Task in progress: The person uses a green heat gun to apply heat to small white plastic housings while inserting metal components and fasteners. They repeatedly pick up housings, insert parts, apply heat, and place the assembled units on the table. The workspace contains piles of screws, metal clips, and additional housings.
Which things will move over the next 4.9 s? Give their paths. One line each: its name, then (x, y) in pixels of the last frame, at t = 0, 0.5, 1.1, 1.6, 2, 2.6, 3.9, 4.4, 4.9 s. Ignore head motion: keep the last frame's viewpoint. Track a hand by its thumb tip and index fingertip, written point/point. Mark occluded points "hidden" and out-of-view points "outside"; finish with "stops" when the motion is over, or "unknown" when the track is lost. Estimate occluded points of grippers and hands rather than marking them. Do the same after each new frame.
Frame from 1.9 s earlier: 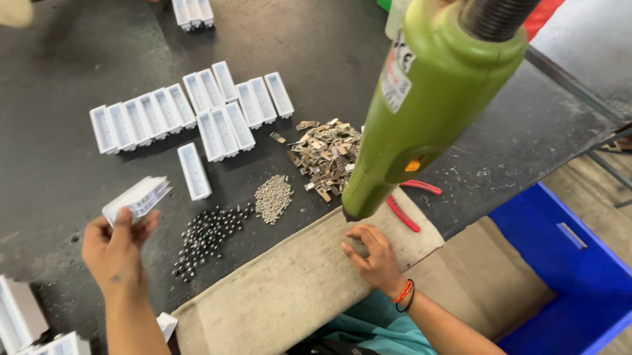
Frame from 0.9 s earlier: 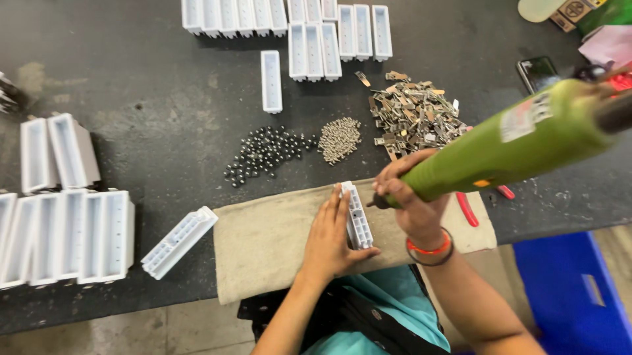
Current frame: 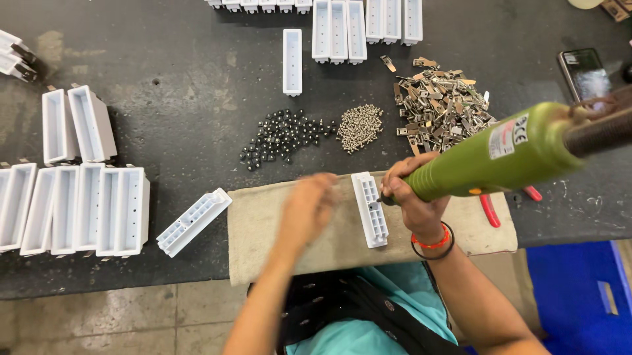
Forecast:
green electric screwdriver: (481, 161) (468, 158) (500, 155) (534, 162) (514, 158) (499, 166) (488, 151) (518, 148) (520, 152)
left hand: (331, 201)/(333, 175) (293, 173)/(290, 168) (320, 180)/(317, 172) (374, 215)/(377, 205) (371, 215)/(372, 209) (372, 211)/(372, 208) (394, 244)/(358, 183) stops
right hand: (393, 178)/(408, 168) (385, 185)/(400, 173) (405, 183)/(424, 172) (427, 186)/(446, 176) (408, 184)/(426, 172) (396, 184)/(414, 174) (384, 190)/(400, 176) (405, 187)/(422, 174) (403, 187)/(420, 174)

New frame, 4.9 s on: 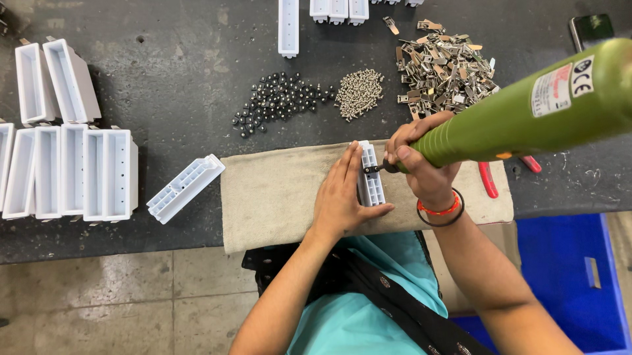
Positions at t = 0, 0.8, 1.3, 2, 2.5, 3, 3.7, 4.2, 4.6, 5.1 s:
green electric screwdriver: (521, 113) (492, 95) outside hidden hidden hidden outside outside outside hidden
white plastic housing: (370, 177) (369, 169) (377, 174) (349, 171) (366, 177) (377, 173) (376, 165) (370, 157) (364, 152) (365, 161)
left hand: (391, 208)/(356, 145) (391, 204)/(357, 142) (385, 181)/(368, 135) (364, 172)/(331, 142) (384, 171)/(354, 151) (387, 175)/(370, 147) (389, 172)/(373, 145) (387, 166)/(370, 138) (384, 164)/(365, 135) (382, 172)/(363, 143)
right hand: (401, 146)/(419, 132) (392, 147)/(408, 131) (446, 145)/(461, 123) (521, 142)/(537, 116) (465, 168)/(474, 138) (440, 148)/(449, 120) (430, 140)/(443, 115) (428, 124)/(440, 99) (424, 117)/(434, 98) (412, 125)/(424, 103)

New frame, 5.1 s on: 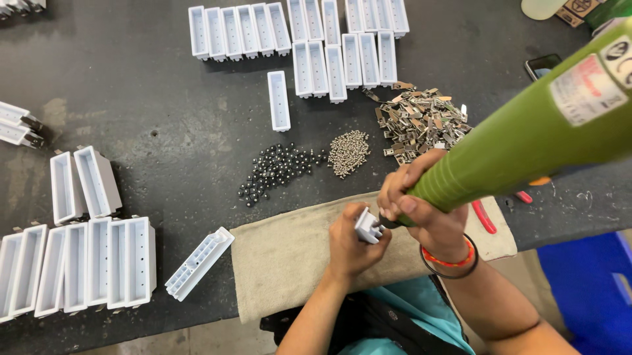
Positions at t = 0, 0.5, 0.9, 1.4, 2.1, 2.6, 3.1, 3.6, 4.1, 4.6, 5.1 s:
green electric screwdriver: (528, 128) outside outside stops
white plastic housing: (368, 227) (368, 244) (372, 249) (375, 256) (381, 252) (376, 245) (375, 243) (376, 247) (365, 245) (381, 258) (363, 247)
metal clip: hidden hidden hidden hidden (424, 213) (422, 218) (386, 252) (379, 253) (368, 251) (386, 263) (368, 252)
left hand: (387, 227)/(364, 205) (388, 240)/(367, 223) (393, 245)/(373, 226) (396, 249)/(378, 234) (400, 249)/(381, 231) (397, 242)/(374, 224) (389, 251)/(376, 223) (388, 258)/(380, 223) (389, 247)/(370, 220) (401, 259)/(390, 236) (388, 250)/(370, 223)
right hand: (404, 199)/(412, 177) (491, 192)/(452, 167) (432, 179)/(431, 169) (430, 181)/(433, 174) (429, 230)/(431, 223) (430, 237)/(431, 226) (389, 262)/(393, 250) (383, 263)/(384, 249) (415, 213)/(405, 208) (391, 170)/(387, 166) (377, 158)/(376, 153)

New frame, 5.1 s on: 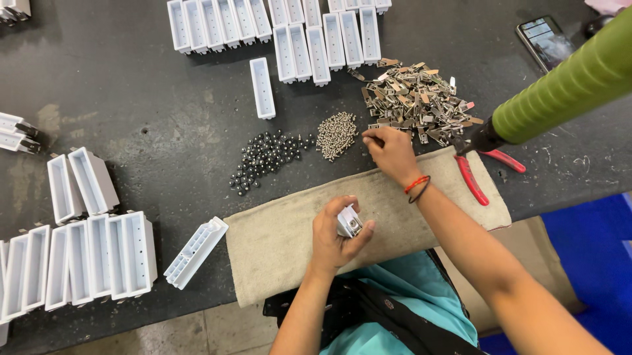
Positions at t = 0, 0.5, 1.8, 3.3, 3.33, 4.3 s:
green electric screwdriver: (573, 84) (573, 84) (573, 84) (573, 84) (573, 84) (518, 179)
white plastic housing: (349, 222) (349, 221) (357, 214) (357, 209) stops
metal clip: (354, 226) (353, 223) hidden (362, 213) stops
small silver screw: hidden (349, 142) (359, 211) (361, 211) (361, 211) (365, 207)
left hand: (374, 223)/(353, 197) (370, 214)/(347, 196) (379, 213)/(360, 189) (380, 207)/(357, 186) (380, 208)/(357, 186) (384, 209)/(360, 182)
right hand: (363, 135)/(362, 130) (343, 139)/(346, 137) (370, 221)/(368, 214) (435, 125)/(453, 95) (436, 118)/(454, 84) (437, 191)/(442, 171)

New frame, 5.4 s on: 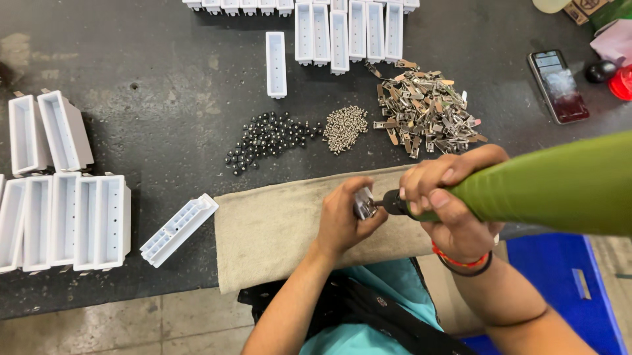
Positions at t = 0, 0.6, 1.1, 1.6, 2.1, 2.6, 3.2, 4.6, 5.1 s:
green electric screwdriver: (548, 189) (494, 140) (527, 128) outside stops
white plastic housing: (363, 203) (363, 196) (352, 195) (353, 226) (357, 222) (349, 202) (346, 202) (344, 203) (350, 206)
metal clip: (367, 208) (366, 201) (357, 201) (342, 236) hidden hidden hidden hidden hidden
metal clip: hidden hidden hidden hidden hidden (413, 149) (367, 208) (357, 210) (357, 209)
small silver screw: (370, 204) (368, 196) (356, 195) (339, 232) hidden hidden hidden hidden hidden
left hand: (385, 208)/(367, 180) (385, 203)/(369, 173) (377, 199)/(356, 168) (374, 232)/(344, 209) (377, 223)/(359, 191) (374, 203)/(348, 183) (364, 209)/(348, 181) (365, 209)/(347, 183) (365, 223)/(354, 182)
right hand: (439, 192)/(456, 178) (421, 169)/(435, 153) (438, 170)/(440, 142) (400, 210)/(368, 209) (364, 242)/(372, 213) (410, 157)/(421, 154) (366, 217)/(373, 202) (357, 220)/(366, 210) (357, 220)/(364, 215)

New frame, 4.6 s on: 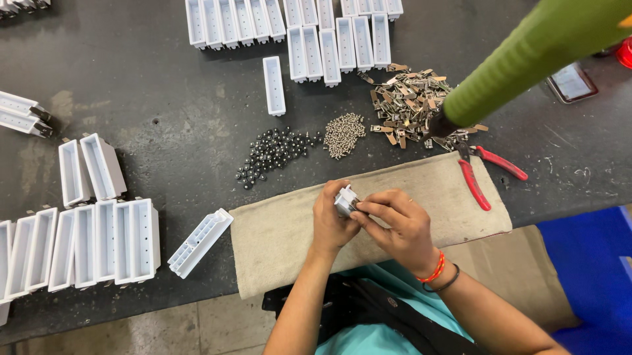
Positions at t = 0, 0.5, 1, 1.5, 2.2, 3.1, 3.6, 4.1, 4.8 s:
small silver screw: hidden hidden hidden (351, 147) (358, 202) stops
right hand: (356, 215)/(362, 204) (355, 215)/(360, 208) (374, 191)/(370, 186) (348, 144)/(350, 140) (368, 207)/(364, 198) (362, 204)/(363, 197) (372, 210)/(360, 200) stops

